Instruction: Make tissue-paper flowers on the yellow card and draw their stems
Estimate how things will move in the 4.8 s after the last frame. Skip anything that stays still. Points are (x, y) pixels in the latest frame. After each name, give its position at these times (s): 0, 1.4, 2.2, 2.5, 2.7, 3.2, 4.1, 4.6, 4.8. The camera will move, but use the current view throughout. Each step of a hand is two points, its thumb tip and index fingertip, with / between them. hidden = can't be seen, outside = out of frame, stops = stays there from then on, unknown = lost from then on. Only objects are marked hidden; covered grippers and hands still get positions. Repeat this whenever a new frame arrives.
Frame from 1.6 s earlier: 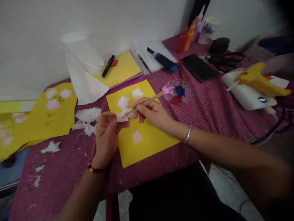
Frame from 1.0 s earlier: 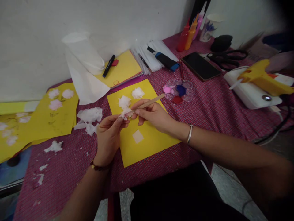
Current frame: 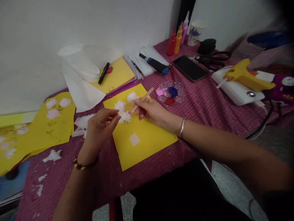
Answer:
flat wooden craft stick: (141, 101) (139, 105) (141, 105) (141, 106) (142, 106) (142, 108) (138, 104) (140, 105) (137, 107)
small white tissue square: (134, 139) (134, 139) (122, 122) (123, 122) (125, 122) (118, 118) (123, 117) (126, 118) (124, 119)
left hand: (120, 117)/(120, 112) (128, 132)/(127, 130) (127, 124)/(123, 121) (128, 124)/(123, 122) (124, 121)/(124, 120) (118, 120)/(115, 119) (122, 123)/(125, 119) (122, 123)/(124, 125) (121, 121)/(123, 121)
right hand: (134, 100)/(134, 106) (131, 107)/(133, 111) (129, 112)/(131, 114) (130, 113)/(130, 116) (131, 112)/(128, 113) (127, 114)/(125, 113) (134, 99)/(132, 106) (134, 102)/(133, 109) (130, 107)/(132, 113)

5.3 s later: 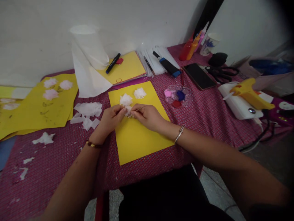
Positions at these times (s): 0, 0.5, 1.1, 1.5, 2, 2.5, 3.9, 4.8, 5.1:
flat wooden craft stick: (139, 112) (151, 99) (149, 101) (148, 102) (147, 101) (143, 109) (148, 105) (149, 100) (146, 104)
small white tissue square: hidden hidden hidden hidden (101, 114) (125, 114) (132, 112) stops
left hand: (127, 111)/(124, 117) (116, 108)/(116, 106) (98, 123)/(97, 122) (98, 126)/(99, 122) (102, 112)/(98, 113) (124, 115)/(121, 112) (129, 116)/(129, 114) (126, 117)/(125, 116) (126, 115)/(126, 118)
right hand: (130, 112)/(130, 117) (146, 95)/(144, 101) (144, 98)/(142, 104) (143, 99)/(143, 105) (144, 98)/(142, 103) (136, 111)/(134, 112) (142, 100)/(141, 104) (140, 100)/(142, 106) (137, 108)/(139, 111)

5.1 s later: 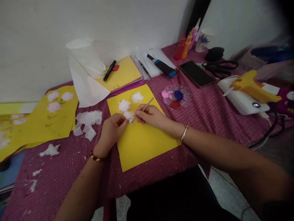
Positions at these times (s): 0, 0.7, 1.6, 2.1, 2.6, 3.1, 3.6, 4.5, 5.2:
flat wooden craft stick: (144, 109) (141, 111) (145, 108) (144, 109) (145, 108) (146, 107) (142, 115) (145, 108) (141, 111)
small white tissue square: hidden hidden hidden hidden (77, 127) (113, 122) (124, 119) (126, 117) (120, 121)
left hand: (126, 121)/(125, 123) (126, 118)/(124, 122) (84, 135)/(82, 138) (88, 131)/(85, 135) (78, 124)/(78, 127) (115, 123)/(114, 122) (120, 124)/(120, 123) (124, 121)/(123, 118) (120, 121)/(119, 123)
right hand: (135, 113)/(137, 116) (133, 114)/(136, 119) (135, 111)/(139, 116) (135, 112)/(137, 117) (135, 111)/(138, 116) (137, 108)/(139, 112) (132, 118)/(132, 119) (138, 107)/(134, 110) (132, 114)/(130, 115)

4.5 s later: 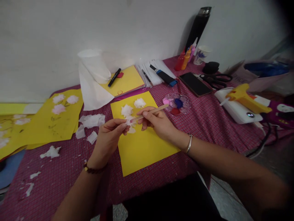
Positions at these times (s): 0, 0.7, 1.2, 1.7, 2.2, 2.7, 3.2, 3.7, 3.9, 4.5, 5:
flat wooden craft stick: (149, 114) (145, 116) (150, 109) (150, 109) (149, 112) (144, 118) (140, 123) (150, 109) (149, 112) (149, 116) (146, 121)
small white tissue square: (130, 122) (125, 124) (138, 116) (136, 119) (133, 122) (131, 122) hidden hidden hidden hidden hidden
small white tissue square: (131, 130) (131, 130) (131, 130) (131, 130) (113, 122) (113, 123) (113, 124) (113, 124) (113, 124) (120, 123) (127, 125)
left hand: (128, 125)/(127, 123) (125, 124)/(123, 127) (126, 132)/(130, 132) (124, 131)/(129, 128) (113, 125)/(114, 122) (122, 130)/(122, 133) (122, 130)/(122, 133) (99, 120)/(101, 120) (103, 130)/(107, 123) (121, 122)/(118, 122) (128, 127)/(127, 124)
right hand: (142, 112)/(138, 115) (137, 119)/(135, 119) (146, 105)/(145, 110) (144, 106)/(143, 113) (139, 115)/(139, 119) (136, 123)/(135, 127) (133, 125)/(131, 129) (144, 109)/(143, 113) (142, 113)/(143, 117) (139, 118)/(135, 119) (136, 124)/(131, 124)

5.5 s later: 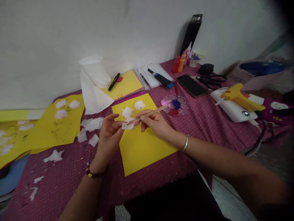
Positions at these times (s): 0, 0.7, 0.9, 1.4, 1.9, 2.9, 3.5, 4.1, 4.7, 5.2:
flat wooden craft stick: (147, 114) (149, 114) (147, 114) (152, 106) (151, 107) (142, 117) (148, 111) (147, 113) (147, 120) (147, 121)
small white tissue square: (128, 125) (134, 127) (129, 126) (141, 114) (139, 119) (132, 123) hidden hidden hidden hidden
small white tissue square: (94, 141) (94, 141) (94, 141) (94, 141) (94, 141) (94, 141) (94, 141) (94, 138) (124, 130) (135, 124)
left hand: (127, 127)/(118, 117) (132, 132)/(134, 129) (128, 127)/(128, 126) (131, 125)/(132, 124) (134, 127)/(136, 129) (132, 123)/(132, 122) (97, 119)/(97, 120) (94, 143)/(95, 143) (126, 133)/(121, 136) (139, 129)/(138, 129)
right hand: (139, 116)/(136, 118) (137, 116)/(135, 125) (137, 122)/(133, 117) (148, 103)/(148, 108) (145, 107)/(145, 112) (135, 123)/(135, 126) (144, 111)/(144, 115) (141, 116)/(142, 120) (137, 121)/(137, 121) (136, 127)/(140, 125)

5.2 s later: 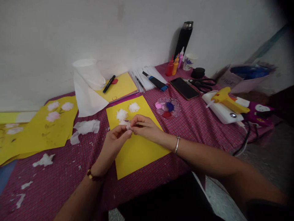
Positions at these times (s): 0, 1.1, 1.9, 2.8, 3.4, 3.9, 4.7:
flat wooden craft stick: (140, 123) (139, 119) (139, 117) (138, 114) (147, 108) (144, 112) (138, 117)
small white tissue square: (129, 126) (121, 127) (121, 125) (119, 123) (134, 121) (132, 125) (127, 124)
left hand: (132, 131)/(132, 131) (122, 130)/(123, 129) (120, 129)/(119, 126) (119, 125)/(120, 124) (128, 128)/(127, 127) (125, 126)/(125, 128) (123, 120)/(124, 127)
right hand: (129, 129)/(133, 127) (131, 123)/(128, 125) (132, 119)/(130, 118) (132, 112)/(131, 115) (140, 110)/(141, 114) (136, 115)/(137, 118) (131, 120)/(132, 123)

